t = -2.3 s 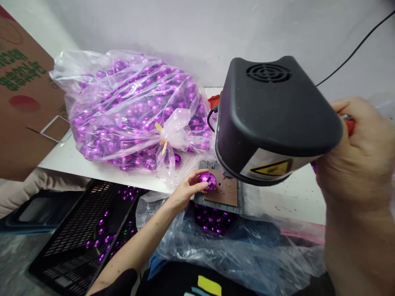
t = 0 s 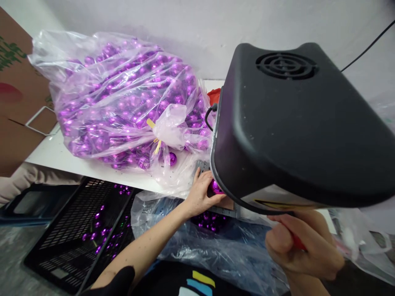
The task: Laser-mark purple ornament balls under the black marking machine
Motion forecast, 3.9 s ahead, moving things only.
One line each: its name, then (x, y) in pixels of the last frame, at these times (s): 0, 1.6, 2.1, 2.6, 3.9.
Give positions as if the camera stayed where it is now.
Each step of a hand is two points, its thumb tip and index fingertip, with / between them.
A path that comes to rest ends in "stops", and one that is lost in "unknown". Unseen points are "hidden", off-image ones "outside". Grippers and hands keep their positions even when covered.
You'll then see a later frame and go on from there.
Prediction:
purple faceted ornament ball: (172, 159) (172, 159) (180, 160) (201, 184) (219, 184)
red machine lever handle: (295, 238) hidden hidden hidden (390, 135)
left hand: (227, 195)/(222, 179) (209, 231)/(204, 214) (181, 165)/(184, 154) (199, 189)/(203, 175) (222, 192)/(222, 175)

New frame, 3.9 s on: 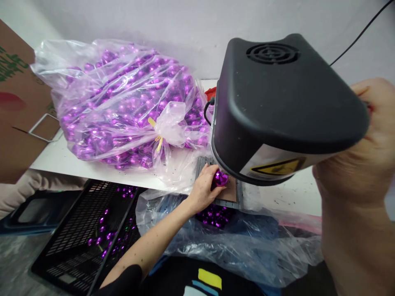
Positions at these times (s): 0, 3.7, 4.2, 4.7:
clear plastic bag of purple balls: (127, 107) (127, 107) (126, 111) (117, 115)
left hand: (224, 185)/(223, 168) (209, 229)/(210, 207) (165, 131)/(164, 115) (154, 135)/(160, 138)

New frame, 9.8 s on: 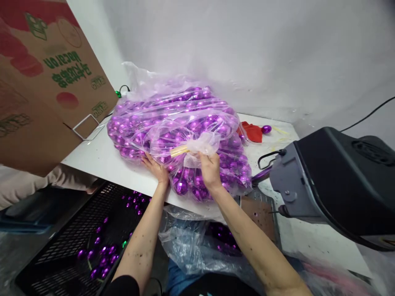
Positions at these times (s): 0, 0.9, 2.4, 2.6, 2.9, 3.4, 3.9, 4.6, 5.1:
purple faceted ornament ball: hidden hidden hidden hidden hidden (197, 195) (117, 220) hidden hidden
purple faceted ornament ball: hidden hidden hidden hidden hidden (229, 202) (229, 202) (224, 203) (252, 226)
clear plastic bag of purple balls: (179, 136) (191, 142) (192, 144) (196, 145) (201, 144) stops
left hand: (159, 158)/(145, 153) (198, 185)/(190, 169) (226, 158)/(224, 154) (230, 161)/(229, 158) (237, 180)/(235, 167) (189, 190)/(206, 190) (120, 208)/(114, 205) (234, 213)/(224, 191) (265, 241)/(256, 216)
right hand: (196, 147)/(197, 143) (221, 185)/(222, 177) (226, 187)/(224, 169) (230, 201)/(223, 185) (239, 216)/(229, 202) (222, 232)/(210, 223) (226, 265)/(215, 260) (295, 295)/(278, 268) (339, 292)/(310, 261)

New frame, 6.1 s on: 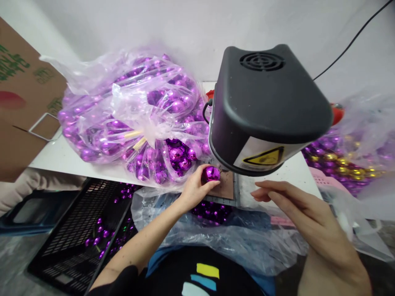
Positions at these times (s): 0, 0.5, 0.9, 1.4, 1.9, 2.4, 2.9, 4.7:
purple faceted ornament ball: (211, 175) (214, 176) (211, 172) (217, 178) stops
red machine lever handle: (336, 113) (336, 113) (336, 113) (336, 113) (336, 113) (341, 115) hidden (293, 210)
left hand: (218, 181)/(213, 169) (221, 183)/(217, 169) (214, 175)/(211, 164) (224, 185)/(220, 171) (225, 186)/(223, 172) (225, 185)/(225, 173) (225, 186)/(221, 167) (228, 182)/(224, 175)
right hand: (270, 195)/(257, 186) (281, 204)/(266, 193) (271, 200)/(257, 189) (275, 205)/(262, 192) outside/(389, 93) (299, 104)/(296, 119) (300, 113)/(299, 121) (269, 195)/(269, 189)

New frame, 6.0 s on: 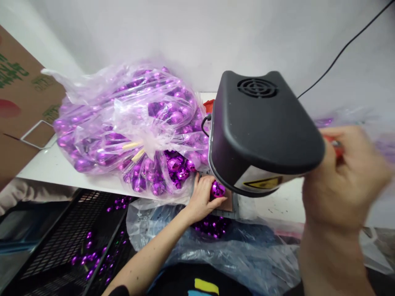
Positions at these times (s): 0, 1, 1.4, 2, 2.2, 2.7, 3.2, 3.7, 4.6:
purple faceted ornament ball: hidden hidden hidden (196, 196) (201, 195) (215, 187) (218, 190) (217, 189) (214, 193)
red machine lever handle: (336, 149) (328, 139) (328, 139) (329, 138) (331, 138) (329, 139) (329, 138) (328, 137) (291, 225)
left hand: (225, 198)/(221, 183) (202, 253)/(199, 229) (177, 171)/(178, 156) (192, 194)/(198, 191) (195, 189)/(205, 189) (220, 195)/(215, 180) (225, 198)/(222, 186) (224, 197)/(223, 185) (225, 197)/(223, 179)
right hand: (308, 145)/(298, 148) (291, 133)/(290, 137) (291, 129)/(285, 136) (299, 124)/(290, 117) (302, 125)/(287, 125) (301, 123)/(287, 129) (303, 125)/(287, 131) (289, 127)/(288, 140) (274, 216)/(271, 209)

